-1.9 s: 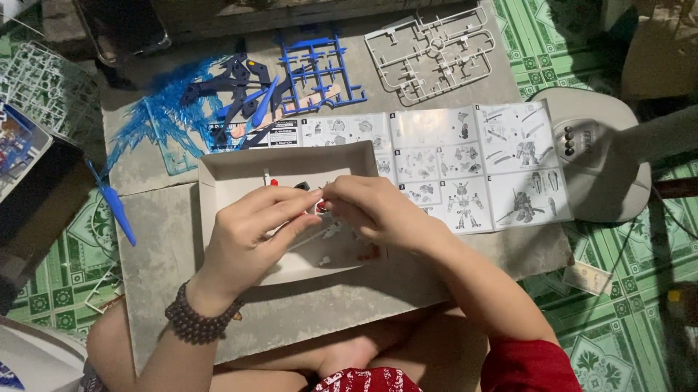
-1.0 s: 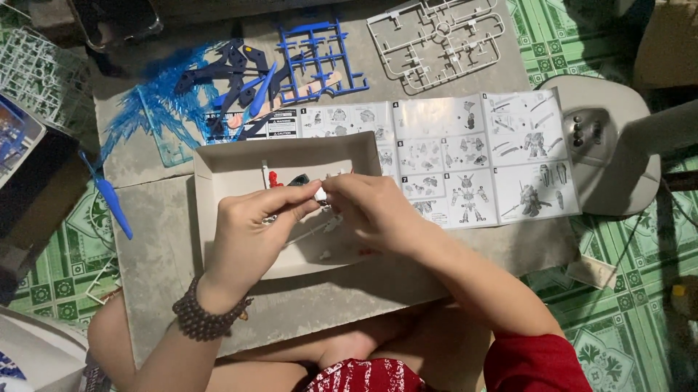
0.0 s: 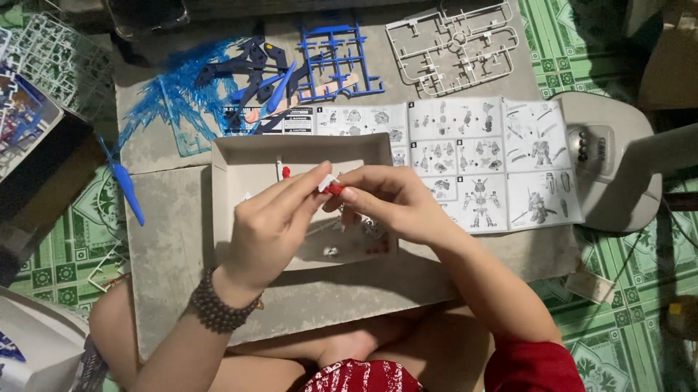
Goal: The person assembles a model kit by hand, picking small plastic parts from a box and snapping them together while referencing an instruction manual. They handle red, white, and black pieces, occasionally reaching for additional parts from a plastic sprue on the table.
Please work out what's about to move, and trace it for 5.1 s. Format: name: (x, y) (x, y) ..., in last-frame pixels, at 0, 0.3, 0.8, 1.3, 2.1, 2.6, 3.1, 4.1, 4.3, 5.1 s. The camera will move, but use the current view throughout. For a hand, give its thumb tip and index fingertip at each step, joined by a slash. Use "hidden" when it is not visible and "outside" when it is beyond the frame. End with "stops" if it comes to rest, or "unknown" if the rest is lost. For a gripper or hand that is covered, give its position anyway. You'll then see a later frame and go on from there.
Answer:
small white and red model part: (329, 185) (325, 186) (328, 187) (323, 200) (318, 185) (334, 195) (331, 196) (341, 202) (340, 199) (336, 189)
left hand: (321, 192)/(328, 167) (318, 191)/(326, 166) (314, 187)/(328, 166) (329, 206)/(337, 173) (311, 191)/(318, 171) (326, 200)/(336, 182) (322, 197)/(330, 182) (329, 207)/(340, 201) (326, 199)/(334, 198) (323, 192)/(332, 191)
right hand: (345, 193)/(328, 192) (342, 195)/(328, 194) (340, 194)/(324, 193) (339, 206)/(326, 205) (346, 191)/(346, 169) (341, 202)/(346, 205) (359, 181)/(360, 195) (355, 197)/(355, 226) (348, 198)/(350, 222) (347, 195)/(340, 204)

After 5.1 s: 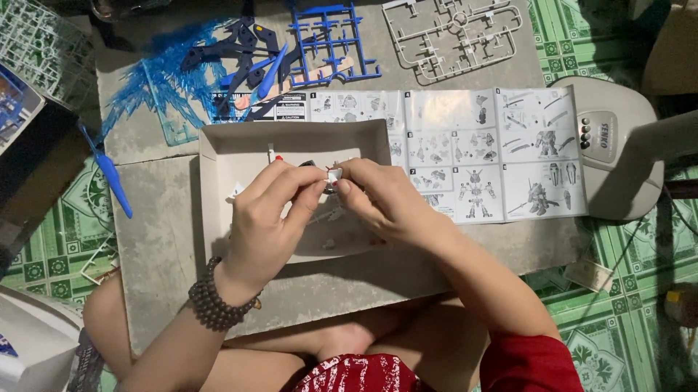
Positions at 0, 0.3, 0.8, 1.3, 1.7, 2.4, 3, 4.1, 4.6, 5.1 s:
small white and red model part: (333, 176) (331, 181) (329, 185) (369, 129) (369, 118) (372, 119) (372, 120) (394, 113) (404, 111) (398, 115)
left hand: (319, 180)/(329, 179) (318, 179)/(327, 178) (315, 185)/(328, 175) (295, 210)/(292, 199) (278, 175)/(282, 159) (274, 196)/(286, 189) (233, 173)/(253, 170) (330, 237)/(316, 213) (330, 213)/(337, 202) (265, 190)/(283, 185)
right hand: (345, 183)/(337, 192) (351, 178)/(335, 193) (338, 192)/(320, 177) (372, 144)/(368, 120) (377, 120)/(369, 99) (380, 117)/(371, 97) (380, 117)/(369, 101) (404, 111)/(395, 92) (415, 107)/(406, 92) (408, 109)/(401, 94)

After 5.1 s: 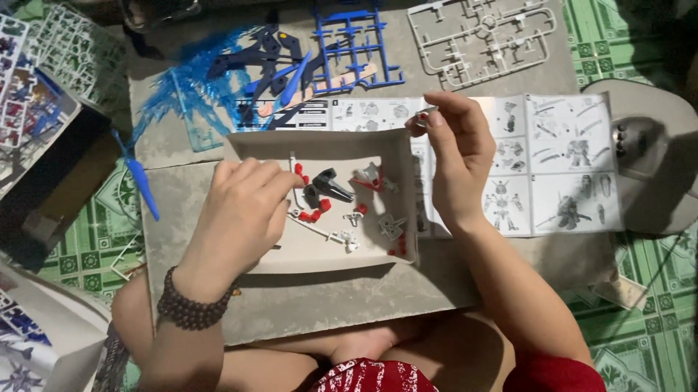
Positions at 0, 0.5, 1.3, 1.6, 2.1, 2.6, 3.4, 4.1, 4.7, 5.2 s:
small white and red model part: (423, 117) (404, 126) (392, 135) (390, 134) (389, 137) (388, 135) (376, 149) (352, 194) (380, 153) (494, 77)
red angular model part: (301, 173) (301, 173) (301, 173) (301, 173) (303, 188) (302, 186) (301, 182) (337, 189) (333, 185) (346, 189)
left hand: (284, 190)/(301, 186) (344, 231)/(342, 220) (271, 185)/(284, 165) (282, 187)/(297, 160) (288, 200)/(300, 186) (313, 219)/(309, 206) (295, 191)/(296, 177) (328, 196)/(338, 188) (332, 200)/(326, 180) (332, 210)/(333, 178)
right hand: (435, 110)/(427, 93) (414, 122)/(406, 109) (396, 137)/(392, 120) (393, 138)/(389, 121) (390, 139)/(387, 124) (390, 142)/(386, 126) (379, 147)/(368, 135) (354, 204)/(344, 184) (371, 164)/(371, 140) (487, 81)/(485, 69)

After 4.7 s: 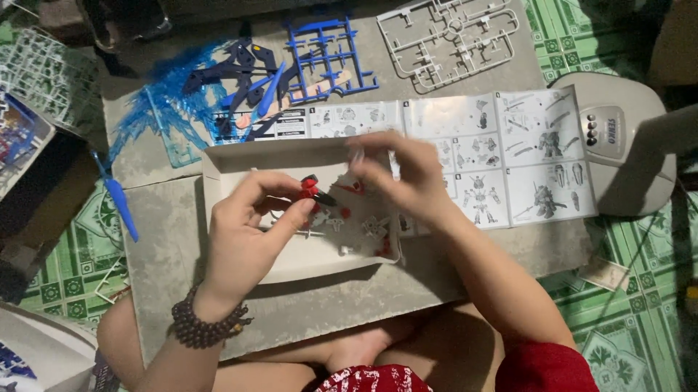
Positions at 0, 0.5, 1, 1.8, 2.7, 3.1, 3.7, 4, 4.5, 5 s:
small white and red model part: (357, 156) (462, 76) (461, 72) (457, 72) (453, 72) stops
red angular model part: (310, 189) (316, 194) (328, 203) (323, 198) (311, 196) (309, 207) (306, 197) (298, 208) (293, 208) (287, 208)
left hand: (312, 204)/(305, 185) (314, 214)/(312, 183) (316, 213)/(318, 197) (315, 211)/(316, 196) (317, 216)/(319, 179) (320, 232)/(312, 187) (310, 214)/(306, 185) (299, 215)/(300, 195) (307, 222)/(314, 216) (273, 195)/(288, 192)
right hand: (349, 167)/(346, 144) (456, 80)/(454, 69) (456, 74)/(454, 68) (450, 74)/(449, 68) (445, 76)/(444, 70) stops

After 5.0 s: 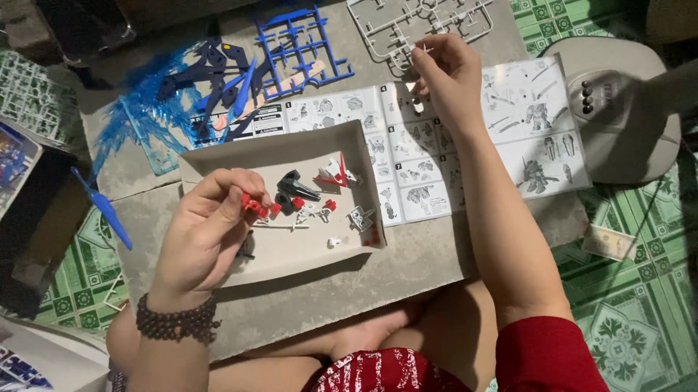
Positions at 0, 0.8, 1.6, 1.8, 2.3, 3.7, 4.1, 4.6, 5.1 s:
red angular model part: (253, 206) (256, 206) (254, 200) (259, 201) (267, 209) (274, 221) (271, 221) (275, 227) (273, 229)
left hand: (238, 193)/(254, 190) (243, 194)/(253, 191) (239, 189)/(249, 185) (243, 193)/(252, 191) (265, 215)/(261, 203) (273, 229)/(275, 212) (272, 226)/(272, 215) (270, 227)/(269, 219) (274, 233)/(267, 220)
right hand: (417, 54)/(417, 46) (416, 58)/(415, 50) (355, 130)/(347, 108) (288, 224)/(279, 200) (297, 219)/(286, 201) (298, 233)/(285, 228) (297, 232)/(281, 230) (302, 238)/(288, 235) (301, 237)/(287, 232)

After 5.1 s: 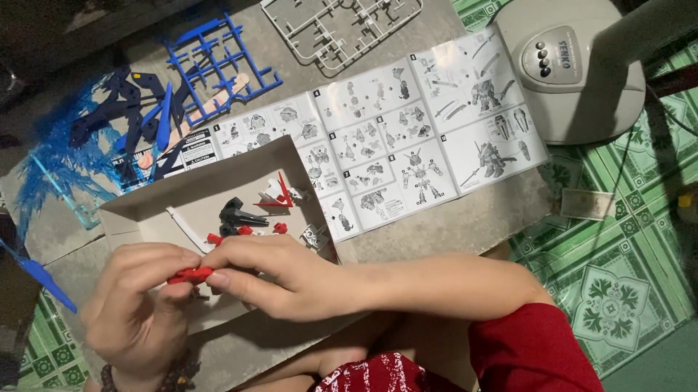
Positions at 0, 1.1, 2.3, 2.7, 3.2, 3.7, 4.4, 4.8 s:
red angular model part: (191, 277) (193, 263) (190, 248) (181, 254) (188, 254) (186, 252) (179, 253) (177, 247)
left hand: (194, 280)/(191, 263) (191, 265)/(197, 246) (188, 257)/(169, 232) (173, 260)/(145, 239) (179, 258)/(161, 237) (171, 252)/(131, 223) (164, 250)/(133, 217) (170, 249)/(129, 212)
right hand: (222, 282)/(206, 278) (221, 276)/(206, 272) (222, 334)/(204, 327) (225, 325)/(202, 319) (223, 322)/(200, 323) (231, 322)/(198, 329) (232, 324)/(196, 331) (224, 322)/(197, 291)

